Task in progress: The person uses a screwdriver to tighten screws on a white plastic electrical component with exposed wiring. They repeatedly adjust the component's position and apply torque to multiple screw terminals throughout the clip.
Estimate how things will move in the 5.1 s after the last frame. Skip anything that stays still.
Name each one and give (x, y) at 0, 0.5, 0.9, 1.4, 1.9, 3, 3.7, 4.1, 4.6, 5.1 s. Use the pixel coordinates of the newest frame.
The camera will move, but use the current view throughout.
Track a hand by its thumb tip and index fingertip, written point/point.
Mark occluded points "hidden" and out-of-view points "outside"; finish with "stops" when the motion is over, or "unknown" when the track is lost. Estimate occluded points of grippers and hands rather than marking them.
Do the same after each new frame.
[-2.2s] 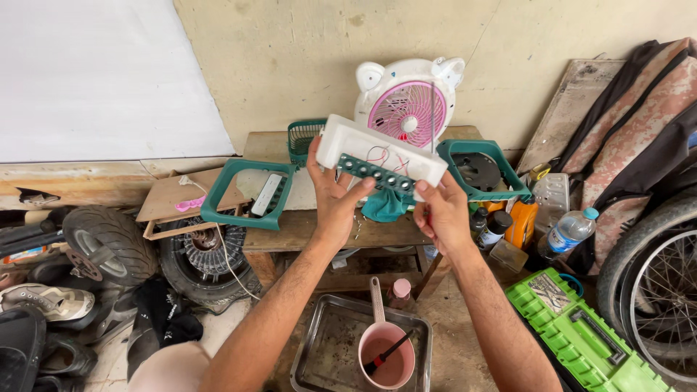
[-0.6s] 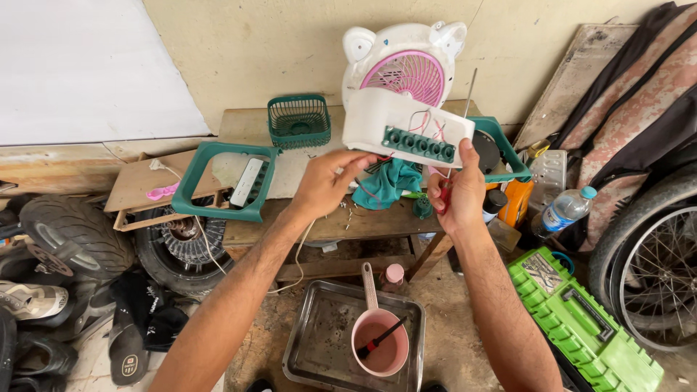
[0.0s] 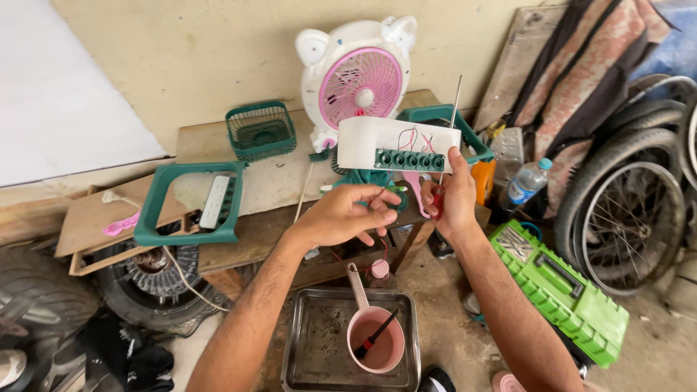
white plastic housing with green switch strip and wires: (397, 146) (423, 168) (445, 198) (399, 173) (243, 150) (229, 163) (248, 178) (235, 166) stops
long screwdriver with red handle: (449, 147) (492, 148) (502, 148) (454, 126) (376, 186) (350, 196) (345, 204) (349, 198) (344, 213) (347, 201)
left hand: (391, 216)/(397, 203) (401, 183)/(389, 180) (424, 218)/(409, 195) (409, 216)/(410, 193) (291, 150)/(272, 133) (281, 155)/(270, 144) (288, 171)/(278, 159) (284, 167)/(275, 156) (279, 174)/(270, 161) (280, 166)/(268, 152)
right hand: (457, 148)/(426, 158) (480, 176)/(474, 167) (480, 196)/(489, 169) (456, 159)/(454, 152) (400, 206)/(387, 184) (381, 219)/(371, 203) (380, 227)/(370, 221) (386, 224)/(372, 204) (375, 233)/(366, 230) (392, 233)/(364, 212)

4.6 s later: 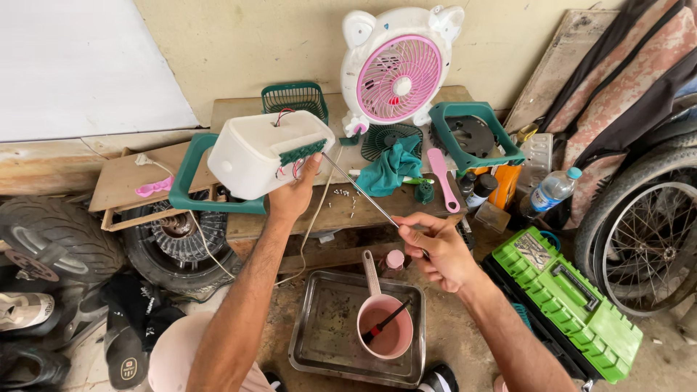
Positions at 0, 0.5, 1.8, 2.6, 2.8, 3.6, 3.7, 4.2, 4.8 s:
white plastic housing with green switch strip and wires: (269, 151) (271, 147) (279, 144) (274, 146) (272, 148) (253, 143) (252, 145) (263, 155) (262, 151)
long screwdriver with red handle: (377, 206) (383, 195) (379, 205) (372, 200) (367, 204) (374, 191) (373, 189) (369, 198) (368, 206)
left hand: (317, 159)/(309, 144) (319, 150)/(308, 136) (325, 156)/(317, 139) (321, 156)/(313, 142) (322, 156)/(313, 141) (304, 149)/(288, 135) (302, 151)/(286, 137) (308, 163)/(298, 150) (305, 162)/(297, 150)
right hand: (406, 230)/(396, 226) (424, 233)/(400, 208) (399, 229)/(391, 221) (391, 224)/(387, 211) (391, 225)/(382, 224) (412, 222)/(403, 200) (418, 224)/(401, 199) (409, 234)/(391, 204) (396, 226)/(391, 222)

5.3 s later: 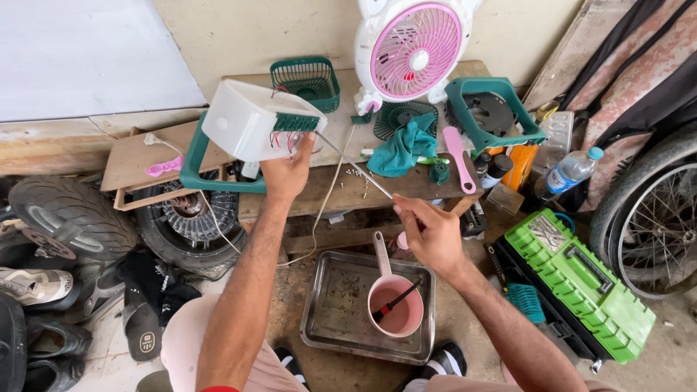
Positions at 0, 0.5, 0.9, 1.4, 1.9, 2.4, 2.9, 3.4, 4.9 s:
white plastic housing with green switch strip and wires: (261, 120) (257, 118) (258, 119) (256, 119) (257, 119) (251, 112) (259, 118) (257, 118) (226, 129)
long screwdriver with red handle: (372, 181) (375, 179) (372, 181) (372, 176) (369, 184) (368, 168) (365, 189) (367, 178) (332, 183)
left hand: (311, 135)/(300, 120) (308, 134)/(297, 121) (309, 135)/(299, 122) (307, 135)/(296, 121) (310, 136)/(299, 121) (305, 128)/(296, 119) (306, 135)/(297, 122) (305, 134)/(297, 124) (273, 145)/(263, 133)
right hand: (401, 210)/(397, 197) (406, 204)/(405, 189) (400, 206)/(392, 192) (400, 200)/(403, 190) (398, 208)/(390, 204) (415, 202)/(393, 179) (392, 210)/(382, 205) (408, 214)/(389, 190) (356, 203)/(349, 188)

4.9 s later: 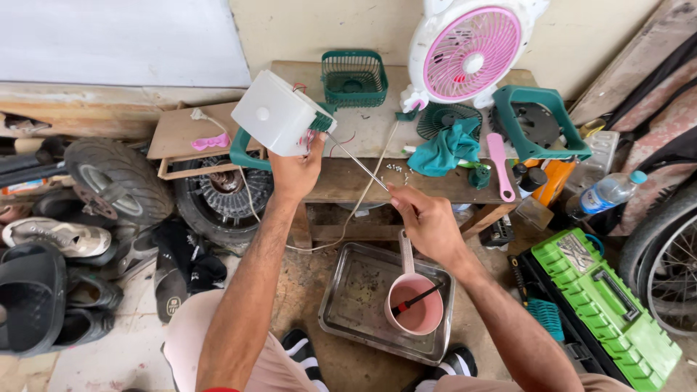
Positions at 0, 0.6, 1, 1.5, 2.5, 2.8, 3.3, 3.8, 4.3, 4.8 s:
white plastic housing with green switch strip and wires: (281, 114) (270, 109) (285, 114) (318, 134) (320, 137) (302, 136) (327, 155) (332, 159) (342, 156) (346, 157)
long screwdriver with red handle: (375, 179) (381, 171) (397, 122) (358, 110) (358, 156) (369, 128) (421, 93) (478, 100) (441, 120) (418, 120)
left hand: (322, 135)/(315, 122) (313, 133)/(300, 106) (322, 138)/(308, 106) (321, 138)/(331, 135) (315, 141)/(321, 127) (299, 139)/(301, 125) (317, 152)/(329, 150) (337, 157)/(337, 152) (354, 166)/(343, 150) (351, 161)/(341, 151)
right hand: (396, 201)/(391, 186) (398, 190)/(398, 189) (424, 152)/(418, 153) (375, 144)/(361, 146) (362, 148)/(348, 161) (373, 152)/(367, 149) (430, 129)/(417, 121) (492, 96)/(450, 101) (435, 124)/(431, 120) (425, 135)/(427, 129)

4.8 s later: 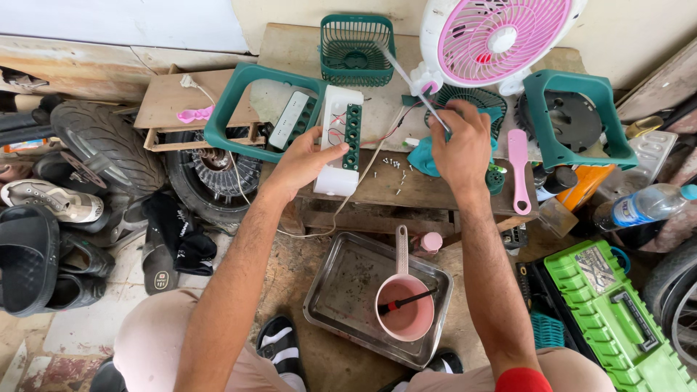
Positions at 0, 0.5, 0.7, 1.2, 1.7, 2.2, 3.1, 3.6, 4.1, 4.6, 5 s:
long screwdriver with red handle: (427, 105) (415, 132) (412, 139) (403, 144) stops
small silver screw: (397, 192) (397, 192) (397, 192) (397, 192) (397, 192) (397, 192) (397, 192) (397, 192) (397, 192) (398, 186) (391, 161)
left hand: (344, 147)/(336, 133) (340, 149)/(321, 128) (338, 153)/(317, 128) (331, 153)/(304, 120) (317, 143)/(310, 128) (312, 130)/(309, 124) (320, 123)/(318, 119) (322, 122)/(319, 118) (325, 123)/(322, 119) (327, 123)/(320, 113) (342, 132)/(336, 116)
right hand: (434, 122)/(436, 115) (426, 147)/(430, 139) (426, 152)/(429, 139) (417, 163)/(414, 158) (417, 169)/(411, 160) (415, 168)/(413, 161) (400, 176)/(398, 169) (408, 175)/(400, 169) (401, 191)/(396, 182) (398, 189)/(398, 184) (394, 167)/(394, 160)

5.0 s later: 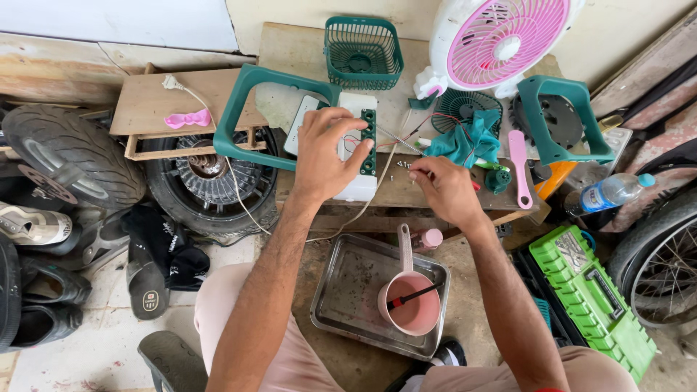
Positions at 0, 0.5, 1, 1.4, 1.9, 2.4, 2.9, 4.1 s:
small silver screw: (408, 169) (391, 136) (372, 108) hidden hidden hidden hidden hidden
left hand: (369, 144)/(363, 128) (365, 141)/(368, 121) (372, 152)/(361, 114) (371, 154)/(358, 111) (372, 156)/(357, 112) (372, 156)/(355, 108) (373, 157)/(354, 108) (372, 154)/(365, 118)
right hand: (414, 175)/(413, 168) (394, 139)/(394, 132) (379, 109)/(375, 102) (381, 115)/(371, 109) (378, 118)/(373, 110) (371, 114)/(374, 111) (370, 111)/(377, 118) (452, 178)/(449, 165)

